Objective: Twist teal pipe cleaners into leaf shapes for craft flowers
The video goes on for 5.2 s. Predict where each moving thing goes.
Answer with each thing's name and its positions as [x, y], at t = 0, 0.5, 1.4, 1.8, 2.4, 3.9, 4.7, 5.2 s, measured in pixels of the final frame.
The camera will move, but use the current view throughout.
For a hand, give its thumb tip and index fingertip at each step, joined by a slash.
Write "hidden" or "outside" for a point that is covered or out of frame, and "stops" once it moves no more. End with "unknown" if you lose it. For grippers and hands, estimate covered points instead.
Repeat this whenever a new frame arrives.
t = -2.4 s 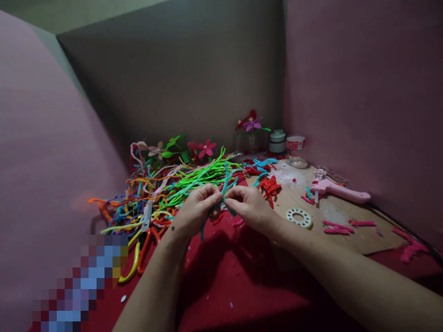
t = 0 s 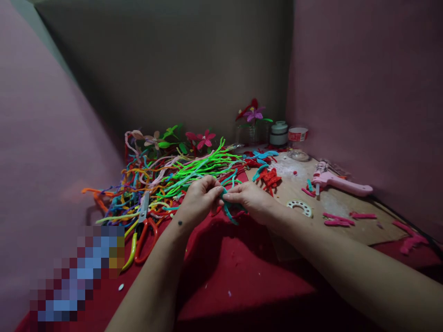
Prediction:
teal pipe cleaner: [225, 196] [222, 197] [221, 193] [224, 194] [223, 194] [239, 183] [232, 197] [232, 201]
left hand: [225, 189]/[221, 191] [221, 190]/[216, 194] [222, 183]/[215, 194] [226, 182]/[222, 194] [223, 181]/[219, 192] [230, 203]/[240, 197] [232, 212]/[234, 217] [230, 213]/[230, 219]
right hand: [221, 199]/[221, 204] [220, 204]/[220, 210] [221, 201]/[223, 212] [222, 200]/[228, 211] [226, 198]/[228, 200] [238, 189]/[242, 188] [233, 206]/[233, 206] [233, 210]/[235, 211]

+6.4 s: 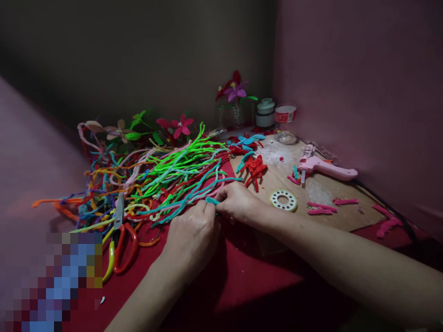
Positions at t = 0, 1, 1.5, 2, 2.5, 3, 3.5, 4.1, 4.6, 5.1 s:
teal pipe cleaner: [212, 201] [213, 202] [214, 197] [213, 193] [211, 194] [213, 200] [216, 193] stops
left hand: [212, 219]/[211, 221] [213, 217]/[214, 220] [213, 214]/[220, 216] unknown
right hand: [217, 210]/[215, 213] [216, 211]/[217, 213] [217, 208]/[217, 206] [212, 196]/[216, 199] [214, 197]/[218, 195] [214, 200]/[217, 201] [216, 196]/[220, 196] [217, 195]/[223, 193] [215, 196]/[219, 196] [214, 187]/[220, 195]

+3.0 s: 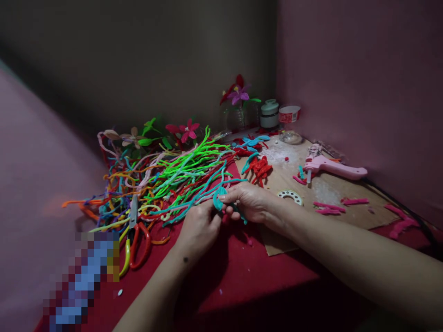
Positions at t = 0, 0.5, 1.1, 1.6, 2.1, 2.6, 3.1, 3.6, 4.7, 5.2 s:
teal pipe cleaner: [219, 200] [221, 194] [223, 192] [222, 192] [220, 193] [215, 188] [206, 185] [207, 186] [212, 187] [215, 188]
left hand: [224, 214]/[227, 213] [220, 209]/[219, 201] [227, 207]/[221, 203] [225, 201]/[219, 201] [221, 198]/[223, 205] [213, 196]/[214, 200] [204, 195]/[205, 198] [205, 194]/[205, 198] [216, 202]/[216, 200] [216, 202]/[218, 197]
right hand: [219, 200]/[222, 201] [221, 197]/[225, 196] [222, 195]/[228, 193] [221, 196]/[224, 197] [219, 188]/[225, 195] [217, 194]/[222, 200] [212, 202]/[215, 203] [215, 219]/[215, 211] [216, 193]/[221, 194] [215, 200]/[219, 202]

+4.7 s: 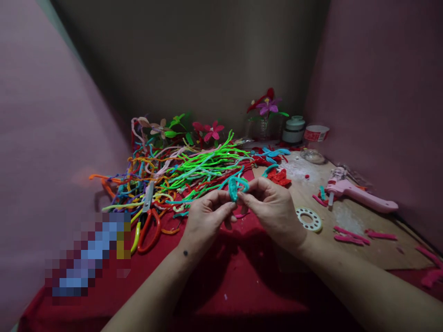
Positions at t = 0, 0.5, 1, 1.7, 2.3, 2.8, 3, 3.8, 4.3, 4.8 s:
teal pipe cleaner: [236, 187] [238, 189] [235, 191] [240, 196] [237, 198] [242, 206] [241, 206] [236, 193] [236, 191] [228, 202]
left hand: [237, 203]/[237, 201] [238, 203]/[238, 199] [235, 201]/[237, 199] [229, 210]/[232, 219] [239, 202]/[239, 210] [246, 212]/[240, 220] [246, 212]/[240, 220] [233, 205]/[234, 209] [229, 198]/[227, 201] [231, 201]/[230, 203]
right hand: [240, 194]/[244, 196] [237, 200]/[240, 204] [240, 193]/[245, 197] [240, 188]/[242, 195] [239, 191]/[241, 193] [238, 195]/[242, 203] [238, 193]/[243, 202] [235, 200]/[243, 208] [235, 199]/[243, 207] [230, 212]/[235, 223]

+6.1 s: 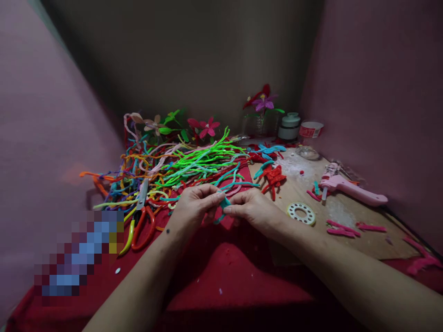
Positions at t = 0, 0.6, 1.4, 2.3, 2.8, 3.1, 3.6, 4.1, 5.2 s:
teal pipe cleaner: [224, 202] [226, 195] [237, 185] [240, 180] [242, 181] [240, 179] [237, 182] [223, 193] [220, 194]
left hand: [225, 193]/[222, 202] [230, 199]/[223, 204] [233, 203]/[232, 207] [246, 201]/[244, 201] [245, 207]/[237, 219] [234, 199]/[229, 197] [226, 200]/[221, 204] [223, 191]/[221, 197] [230, 197]/[228, 202]
right hand: [226, 211]/[236, 219] [228, 207]/[235, 214] [231, 193]/[243, 201] [235, 187]/[237, 191] unknown

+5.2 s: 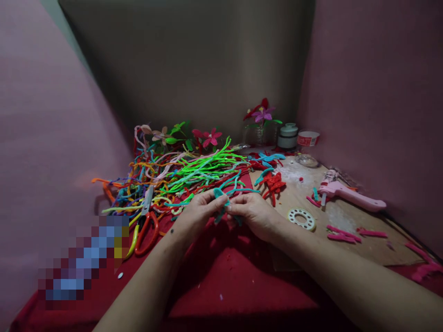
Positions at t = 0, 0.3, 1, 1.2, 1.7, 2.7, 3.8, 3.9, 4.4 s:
teal pipe cleaner: [221, 198] [224, 196] [225, 197] [224, 198] [226, 206] [236, 190] [246, 187] [245, 187] [247, 183]
left hand: [230, 201]/[229, 206] [235, 210]/[231, 204] [228, 205]/[231, 195] [227, 201]/[226, 207] [227, 195]/[223, 204] [233, 205]/[232, 212] [251, 212]/[243, 221] [248, 214]/[243, 220] [248, 206]/[243, 219]
right hand: [227, 211]/[230, 218] [228, 205]/[233, 211] [228, 208]/[231, 213] [225, 211]/[229, 220] [224, 214]/[231, 224] [233, 196]/[240, 206] [238, 190]/[247, 196] [239, 190]/[248, 197] [240, 187]/[248, 193]

